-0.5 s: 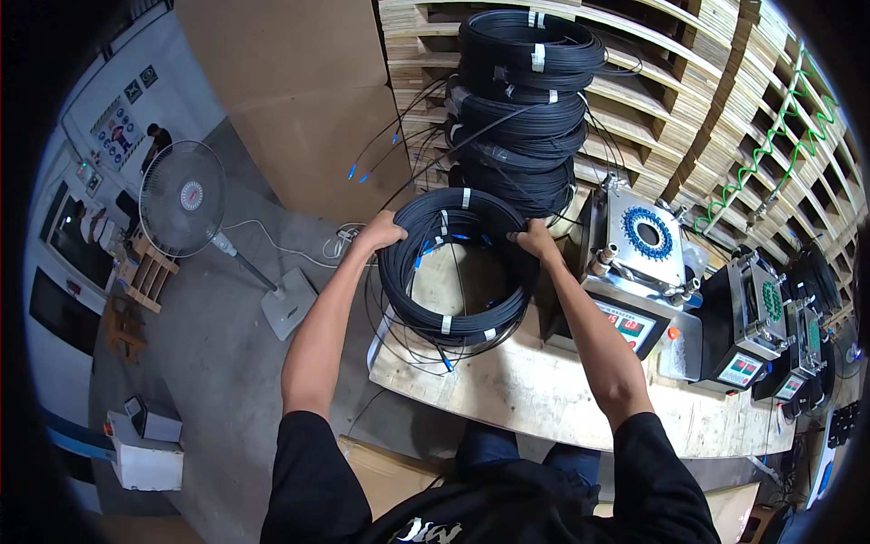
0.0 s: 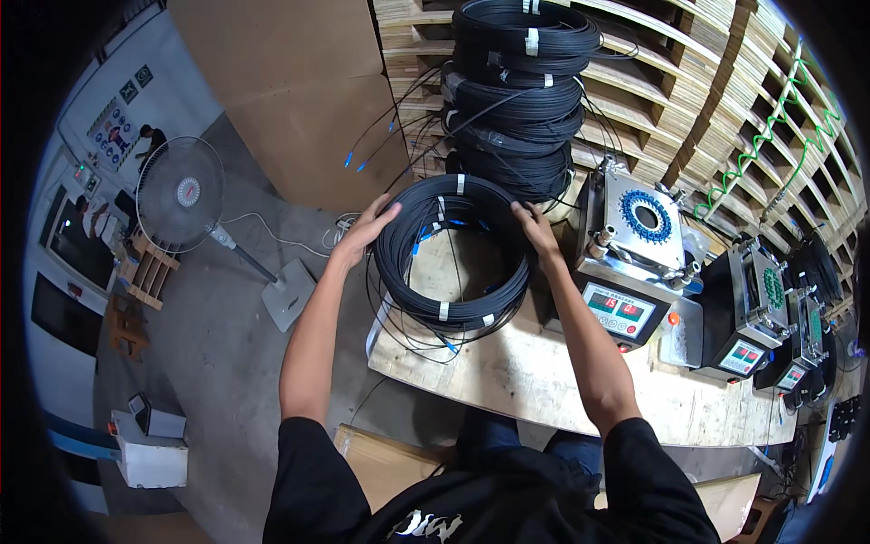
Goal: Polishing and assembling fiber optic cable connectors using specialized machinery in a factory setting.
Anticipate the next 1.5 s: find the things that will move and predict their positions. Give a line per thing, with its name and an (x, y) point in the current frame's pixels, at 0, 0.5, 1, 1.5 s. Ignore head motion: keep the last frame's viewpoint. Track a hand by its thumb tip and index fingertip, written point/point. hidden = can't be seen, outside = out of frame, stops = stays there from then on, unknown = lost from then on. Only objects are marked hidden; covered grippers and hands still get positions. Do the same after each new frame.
left hand: (397, 207)/(390, 198) (364, 250)/(384, 242) (366, 259)/(383, 253) (364, 217)/(371, 213)
right hand: (512, 208)/(520, 207) (542, 258)/(526, 253) (539, 248)/(525, 250) (527, 213)/(522, 210)

